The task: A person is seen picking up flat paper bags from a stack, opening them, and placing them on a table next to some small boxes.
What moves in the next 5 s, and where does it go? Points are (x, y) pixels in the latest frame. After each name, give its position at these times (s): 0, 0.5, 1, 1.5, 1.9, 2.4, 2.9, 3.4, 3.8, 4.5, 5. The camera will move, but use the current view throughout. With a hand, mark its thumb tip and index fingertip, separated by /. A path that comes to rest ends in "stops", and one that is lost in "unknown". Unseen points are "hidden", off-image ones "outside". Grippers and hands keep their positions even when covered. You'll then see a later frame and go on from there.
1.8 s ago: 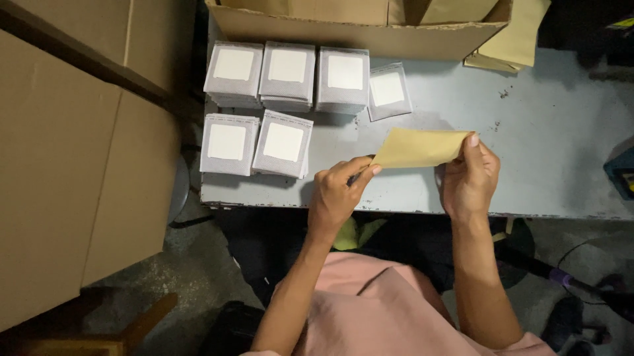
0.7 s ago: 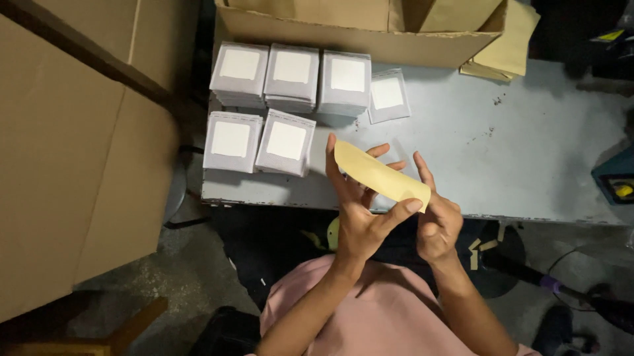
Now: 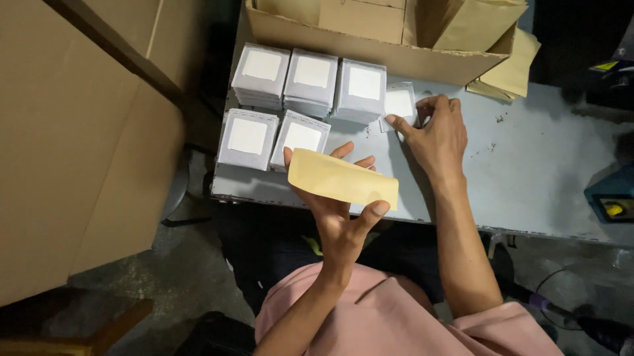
yellow paper bag: (343, 180) (379, 181) (391, 167) (398, 163) (395, 164) (398, 167) (396, 165) (442, 153) (430, 147) (417, 142) (424, 152)
white square sachet: (398, 105) (409, 123) (454, 130) (487, 171) (457, 181) (446, 188) (441, 183) hidden hidden hidden hidden
left hand: (390, 203)/(288, 151) (421, 211)/(326, 145) (409, 168)/(351, 144) (399, 156)/(372, 143) (413, 162)/(363, 142) (427, 166)/(357, 150) (423, 163)/(354, 149) (407, 166)/(396, 166) (415, 181)/(395, 159) (391, 160)/(395, 160) (406, 177)/(399, 169)
right hand: (392, 119)/(423, 108) (402, 141)/(432, 102) (447, 139)/(475, 123) (495, 175)/(510, 159) (454, 186)/(468, 180) (434, 190)/(450, 179) (441, 185)/(453, 166) (465, 164)/(510, 137) (465, 140)/(496, 121) (433, 156)/(431, 144) (466, 146)/(450, 145)

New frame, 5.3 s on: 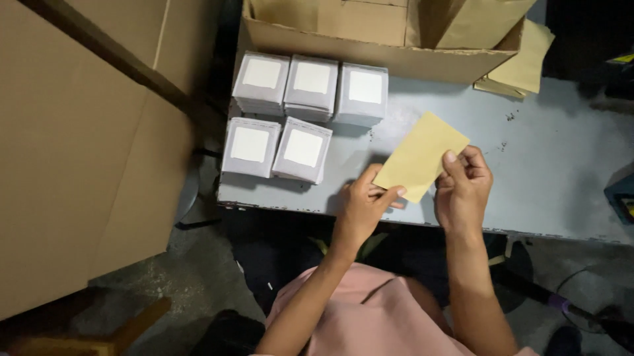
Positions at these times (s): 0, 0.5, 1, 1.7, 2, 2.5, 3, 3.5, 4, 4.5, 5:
yellow paper bag: (422, 157) (457, 72) outside (279, 12) (275, 15) (277, 20) (278, 14) (280, 19) (280, 12) stops
yellow paper bag: hidden hidden hidden hidden hidden hidden hidden hidden (529, 57) (529, 57) (517, 71)
left hand: (404, 188)/(395, 175) (396, 202)/(395, 183) (388, 218)/(389, 201) (383, 218)/(384, 205) (382, 215)/(382, 198) (236, 19)/outside (236, 3)/(240, 2) (234, 24)/outside (401, 165)/(401, 145) (397, 173)/(399, 161) (394, 175)/(397, 162)
right hand: (449, 153)/(450, 150) (478, 92)/(497, 103) outside (291, 35)/(306, 33) (301, 31)/(300, 18) (402, 39)/(408, 32) (293, 19)/(301, 23) (313, 33)/(315, 26) (581, 31)/(583, 27) (509, 96)/(508, 71) (527, 82)/(525, 80)

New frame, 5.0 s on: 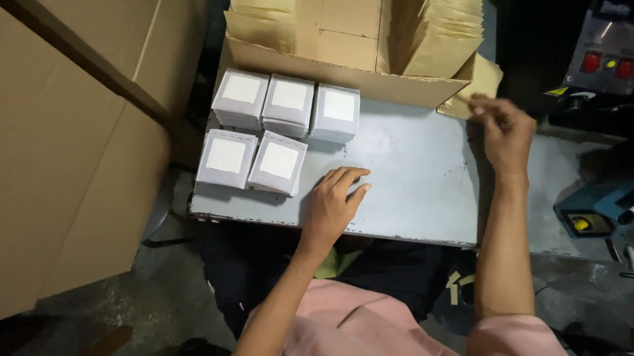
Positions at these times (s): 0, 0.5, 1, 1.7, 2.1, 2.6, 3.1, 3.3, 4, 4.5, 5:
yellow paper bag: (472, 97) (395, 161) (374, 173) (384, 181) (386, 185) (398, 200) (381, 178) (374, 172) (378, 175) (390, 177) (392, 176)
left hand: (365, 187)/(367, 175) (361, 178)/(350, 157) (342, 168)/(343, 170) (361, 186)/(346, 150) (362, 184)/(348, 152) (375, 208)/(367, 209) (355, 184)/(348, 189) (347, 177)/(343, 183) (347, 176)/(345, 181) (352, 178)/(355, 178) (354, 181)/(355, 179)
right hand: (481, 107)/(479, 105) (420, 161)/(436, 139) (402, 172)/(400, 157) (420, 177)/(416, 178) (406, 186)/(417, 167) (400, 191)/(405, 189) (414, 180)/(418, 178) (407, 181)/(414, 167) (403, 183)/(414, 173) (407, 177)/(407, 180) (428, 175)/(428, 175)

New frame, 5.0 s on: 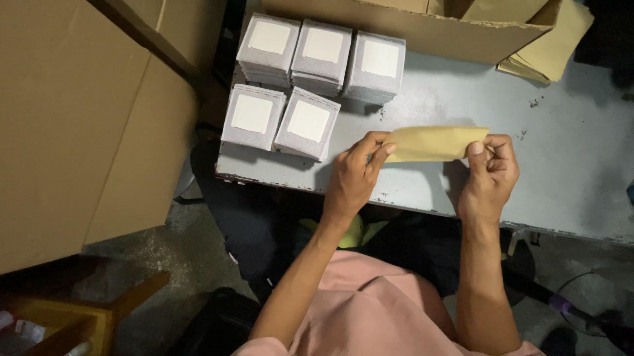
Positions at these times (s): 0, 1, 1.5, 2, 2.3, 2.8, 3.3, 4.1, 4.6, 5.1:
yellow paper bag: (436, 143) (424, 155) (451, 147) (467, 169) (366, 199) (243, 200) (186, 191) (209, 162) (247, 142) (259, 143)
white square sachet: (308, 121) (308, 121) (308, 121) (308, 121) (308, 121) (308, 121) (302, 118) (385, 108) (377, 147) (366, 149)
left hand: (392, 147)/(393, 145) (391, 144)/(399, 142) (402, 161)/(405, 147) (365, 177)/(372, 173) (334, 257)/(278, 160) (256, 211)/(200, 165) (192, 188)/(141, 175) (210, 162)/(168, 135) (243, 137)/(212, 108) (270, 145)/(214, 113)
right hand: (479, 144)/(477, 144) (466, 138)/(446, 148) (498, 141)/(473, 137) (520, 172)/(493, 181) (397, 254)/(387, 219) (283, 262)/(275, 217) (282, 162)/(277, 133) (374, 123)/(385, 99) (351, 149)/(376, 150) (344, 148)/(343, 142)

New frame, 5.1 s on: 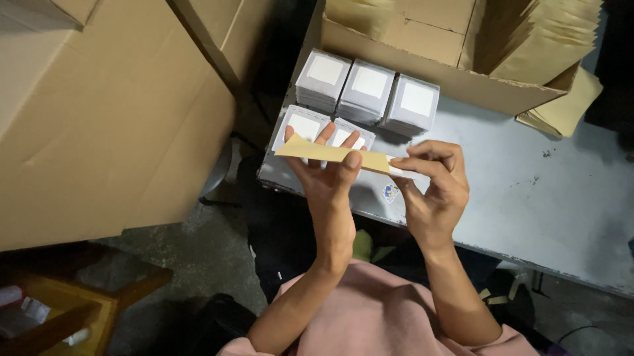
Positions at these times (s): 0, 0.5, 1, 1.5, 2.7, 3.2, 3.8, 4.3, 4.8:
yellow paper bag: (334, 154) (337, 154) (442, 137) (453, 163) (451, 192) (447, 171) (457, 189) (481, 132) outside
left hand: (352, 156)/(294, 126) (358, 154)/(302, 126) (394, 169)/(387, 171) (443, 196)/(419, 178) (419, 188)/(425, 190) (429, 180)/(415, 189) (438, 210)/(414, 206) (481, 118)/(474, 107) outside
right hand: (394, 168)/(397, 162) (384, 177)/(396, 157) (469, 149)/(544, 132) (466, 173)/(465, 162) (462, 198)/(465, 168) (449, 179)/(461, 164) (485, 171)/(481, 167) (519, 120)/(534, 128) outside

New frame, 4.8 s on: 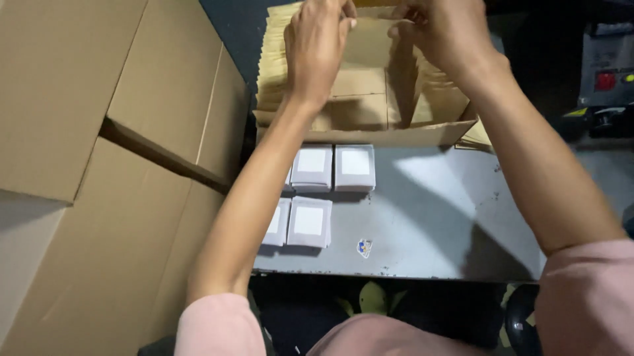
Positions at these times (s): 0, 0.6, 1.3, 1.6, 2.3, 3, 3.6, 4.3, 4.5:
yellow paper bag: (371, 40) (365, 24) (361, 17) (358, 31) stops
yellow paper bag: (477, 135) (477, 135) (477, 135) (477, 135) (477, 135) (477, 135) (479, 136) (389, 208) (391, 210)
left hand: (353, 21)/(350, 18) outside/(336, 4) outside (350, 26)/(348, 2) (389, 231)/(390, 220) (385, 236)/(386, 225) (383, 237)/(384, 226) (377, 225)/(368, 231) (370, 221)/(368, 226)
right hand: (400, 28)/(399, 25) (392, 38)/(386, 4) (389, 26)/outside unknown

